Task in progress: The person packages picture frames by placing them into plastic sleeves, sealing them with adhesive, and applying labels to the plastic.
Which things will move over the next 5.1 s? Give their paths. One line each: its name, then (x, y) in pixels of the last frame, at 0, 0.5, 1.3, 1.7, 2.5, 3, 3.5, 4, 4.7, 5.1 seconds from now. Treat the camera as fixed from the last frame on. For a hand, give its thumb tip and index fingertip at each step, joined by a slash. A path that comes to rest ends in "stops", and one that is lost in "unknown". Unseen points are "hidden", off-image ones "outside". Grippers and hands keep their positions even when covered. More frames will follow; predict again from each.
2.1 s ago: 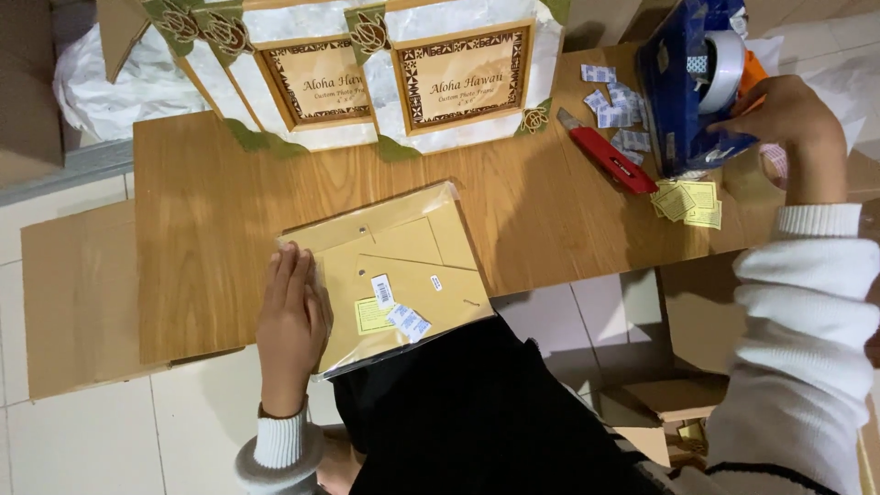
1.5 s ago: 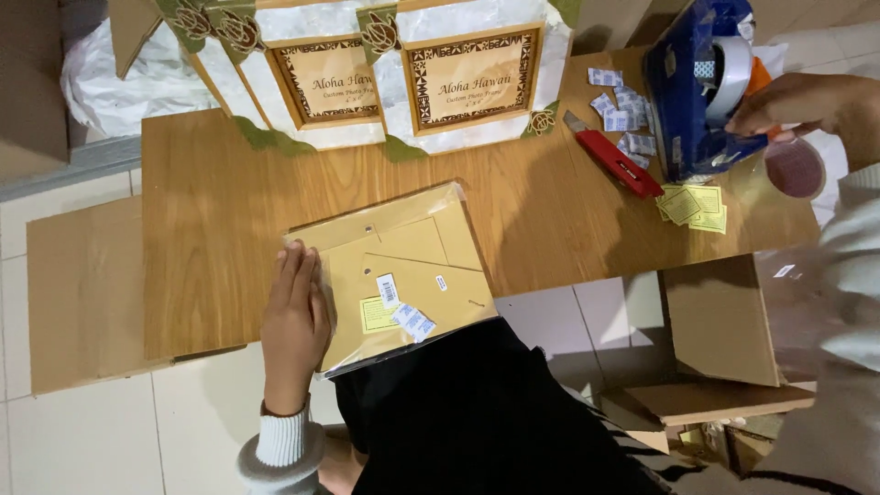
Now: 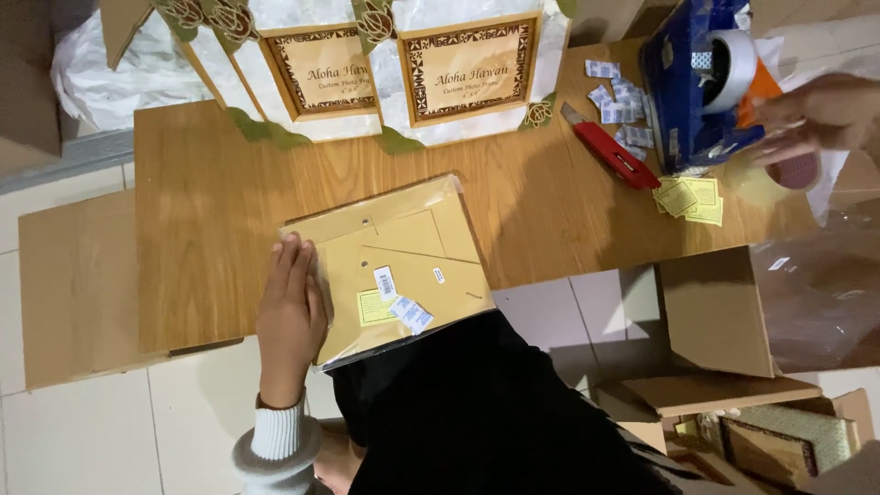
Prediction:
right hand: (749, 108)/(743, 120) (763, 137)/(761, 138) (742, 137)/(735, 160) (694, 167)/(687, 184) (454, 195)/(465, 160) (453, 197)/(477, 170) (446, 254)/(457, 195) (759, 144)/(765, 140) (743, 107)/(739, 126) (756, 133)/(757, 142)

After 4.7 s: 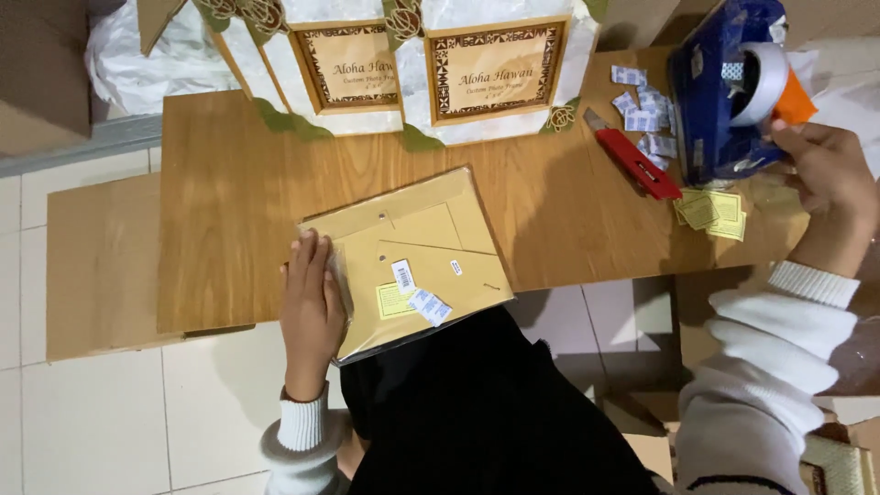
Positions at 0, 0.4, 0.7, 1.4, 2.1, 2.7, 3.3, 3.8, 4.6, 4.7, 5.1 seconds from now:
plastic-wrapped photo frame with green corners and tan back: (407, 265) (407, 265) (409, 265) (407, 263) (418, 260) (414, 263) (416, 260) (419, 260) (423, 258) (421, 259) (337, 279)
left hand: (324, 275)/(323, 239) (325, 274)/(325, 240) (327, 274)/(326, 239) (325, 274)/(326, 240) (359, 293)/(341, 268) (361, 295)/(339, 269) (356, 292)/(341, 269) (348, 292)/(343, 269) (362, 292)/(340, 270) (363, 293)/(341, 272) (293, 331)/(262, 315)
right hand: (774, 118)/(768, 138) (786, 146)/(786, 155) (774, 167)/(773, 177) (767, 161)/(758, 167) (529, 214)/(526, 216) (365, 293)/(312, 246) (372, 288)/(334, 248) (376, 292)/(339, 253) (379, 285)/(375, 231) (372, 298)/(368, 246) (451, 303)/(442, 245)

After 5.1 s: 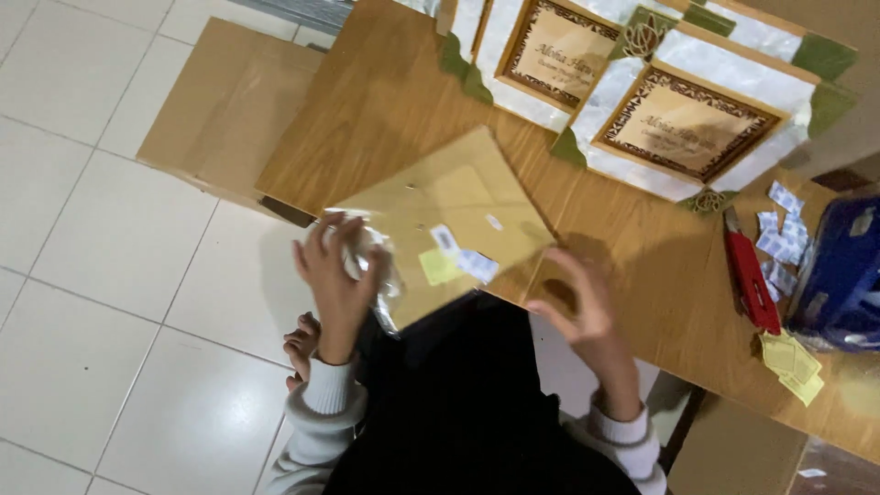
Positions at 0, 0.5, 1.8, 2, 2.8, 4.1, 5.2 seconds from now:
plastic-wrapped photo frame with green corners and tan back: (440, 230) (346, 137) (332, 68) (348, 86) (357, 83) stops
left hand: (378, 252)/(362, 223) (297, 186)/(272, 180) (273, 111)/(277, 125) (304, 112)/(291, 123) (318, 152)/(271, 130) (384, 154)/(376, 125) (397, 161)/(384, 126)
right hand: (530, 307)/(553, 253) (579, 283)/(593, 266) (583, 282)/(592, 268) stops

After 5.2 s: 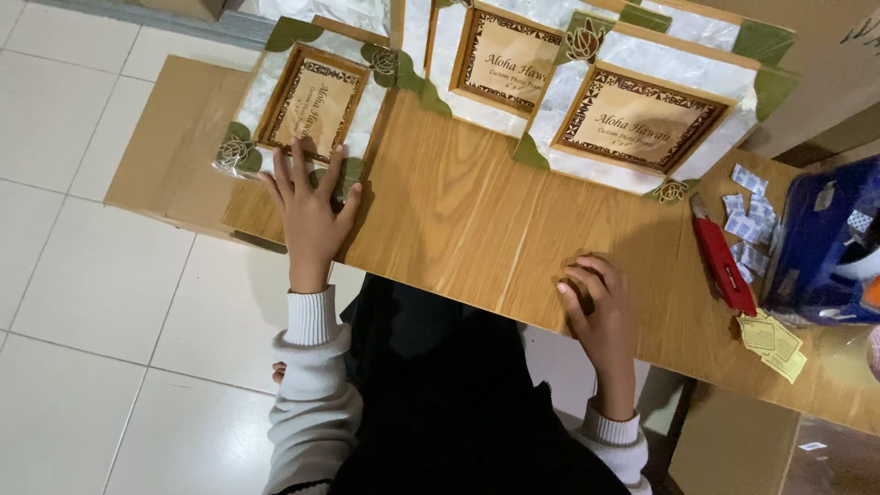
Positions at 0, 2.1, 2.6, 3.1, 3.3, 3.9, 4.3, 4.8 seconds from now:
clear plastic sleeve with barcode label: hidden (879, 493) outside (647, 360) (572, 305) (512, 256) (602, 255) (465, 243)
left hand: (361, 183)/(344, 150) (379, 190)/(358, 150) (380, 189)/(359, 151) (392, 195)/(370, 154) (399, 197)/(374, 148) (351, 290)/(359, 209) (406, 297)/(470, 231) (419, 291)/(407, 250)
right hand: (559, 283)/(565, 271) outside outside (635, 374)/(621, 352) (573, 344)/(554, 330) (668, 339)/(625, 306) (693, 324)/(664, 296) (696, 329)/(627, 279)

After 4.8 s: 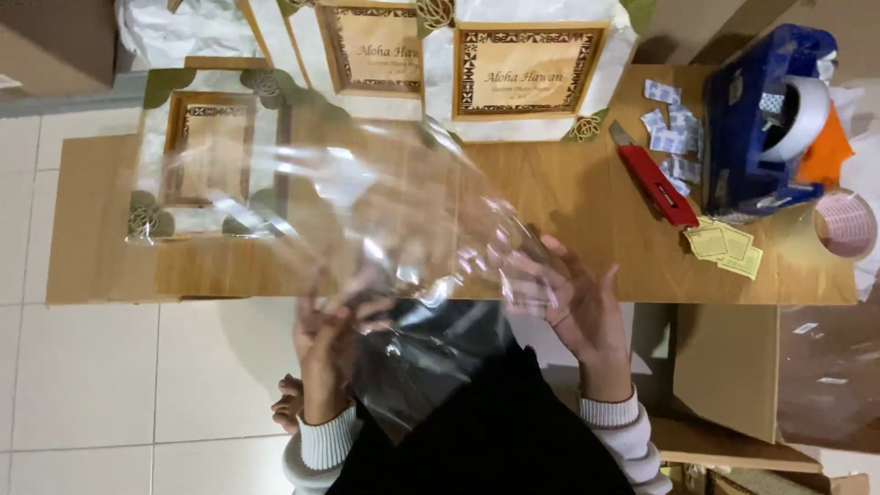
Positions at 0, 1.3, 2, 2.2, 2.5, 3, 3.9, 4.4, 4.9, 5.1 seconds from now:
white photo frame with green corners and tan back: (527, 71) (527, 71) (527, 71) (527, 71) (527, 71) (527, 71) (535, 81) (586, 229) (475, 255) (483, 245)
clear plastic sleeve with barcode label: (371, 254) (355, 218) (350, 232) (348, 231) (338, 222) (268, 232) (290, 217) (277, 229) stops
left hand: (340, 315)/(319, 278) (347, 273)/(336, 256) (296, 288)/(329, 246) (291, 294)/(323, 242) (300, 282)/(279, 252) (297, 285)/(194, 321) (440, 296)/(403, 251) (412, 346)/(380, 268) (425, 317)/(401, 266) (459, 321)/(433, 268)
right hand: (619, 270)/(546, 239) (451, 321)/(440, 310) (440, 307)/(387, 302) (390, 319)/(379, 293) (405, 343)/(370, 295) (570, 100)/(638, 48) (581, 101)/(623, 77) (665, 252)/(690, 246) (573, 293)/(603, 263) (629, 301)/(606, 237)

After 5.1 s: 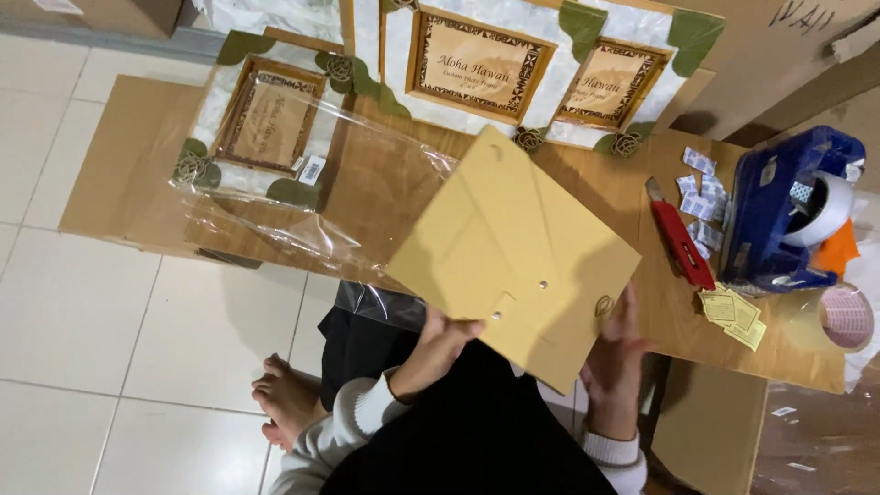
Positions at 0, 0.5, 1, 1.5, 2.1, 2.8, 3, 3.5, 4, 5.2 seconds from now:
white photo frame with green corners and tan back: (514, 258) (635, 297) (553, 321) (526, 293) (511, 272) (468, 260) (476, 240) (462, 240) (446, 240) (421, 251)
clear plastic sleeve with barcode label: (323, 197) (337, 194) (323, 173) (345, 170) (320, 174) (349, 183) (399, 188) (397, 193) (408, 218) (405, 240)
left hand: (478, 326)/(460, 271) (456, 278)/(442, 243) (414, 266)/(415, 247) (410, 280)/(407, 271) (439, 288)/(440, 277) (456, 280)/(466, 258) (491, 332)/(504, 313) (350, 254)/(327, 237) (364, 281)/(336, 235) (395, 298)/(351, 257)
right hand: (648, 338)/(629, 276) (692, 356)/(690, 323) (635, 348)/(638, 324) (611, 310)/(601, 286) (570, 320)/(594, 287) (529, 302)/(553, 268) (533, 298)/(562, 261) (531, 318)/(551, 289) (500, 333)/(526, 274) (488, 311)/(556, 258)

